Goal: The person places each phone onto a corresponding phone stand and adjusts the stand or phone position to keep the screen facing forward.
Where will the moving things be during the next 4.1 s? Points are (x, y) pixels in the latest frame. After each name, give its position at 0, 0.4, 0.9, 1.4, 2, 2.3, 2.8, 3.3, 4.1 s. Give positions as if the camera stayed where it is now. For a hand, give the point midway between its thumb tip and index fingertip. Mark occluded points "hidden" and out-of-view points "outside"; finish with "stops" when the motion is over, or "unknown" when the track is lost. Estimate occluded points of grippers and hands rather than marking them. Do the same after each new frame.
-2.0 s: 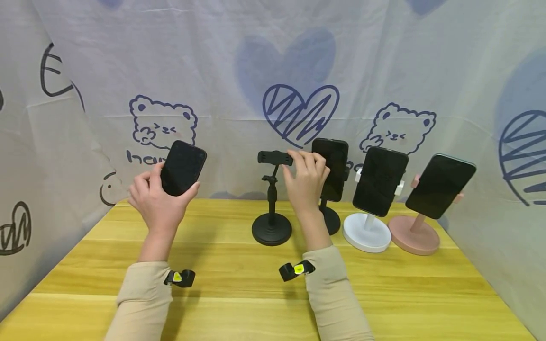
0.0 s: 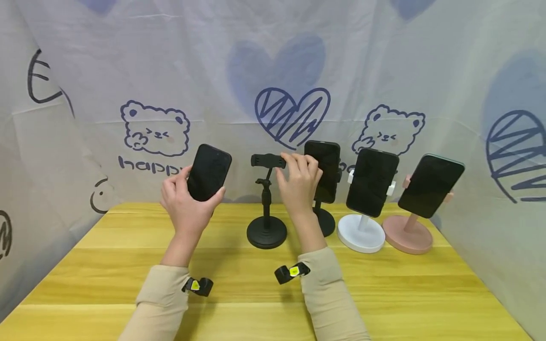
black smartphone: (206, 177) (218, 174) (232, 171) (242, 168) (251, 160) (254, 158) (263, 159) (265, 160) (273, 164)
left hand: (210, 177) (221, 173) (234, 169) (243, 165) (252, 157) (256, 155) (264, 156) (265, 157) (273, 160)

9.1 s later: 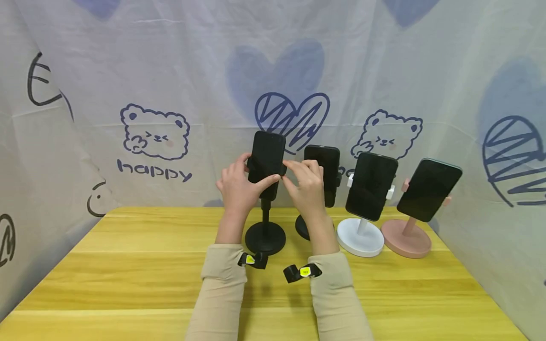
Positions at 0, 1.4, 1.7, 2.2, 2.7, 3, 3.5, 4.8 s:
left hand: (263, 165) (263, 166) (264, 164) (262, 164) (256, 161) (255, 163) (257, 165) (228, 174)
right hand: (280, 168) (281, 164) (280, 164) (279, 165) (278, 166) (276, 167) (275, 168) (309, 177)

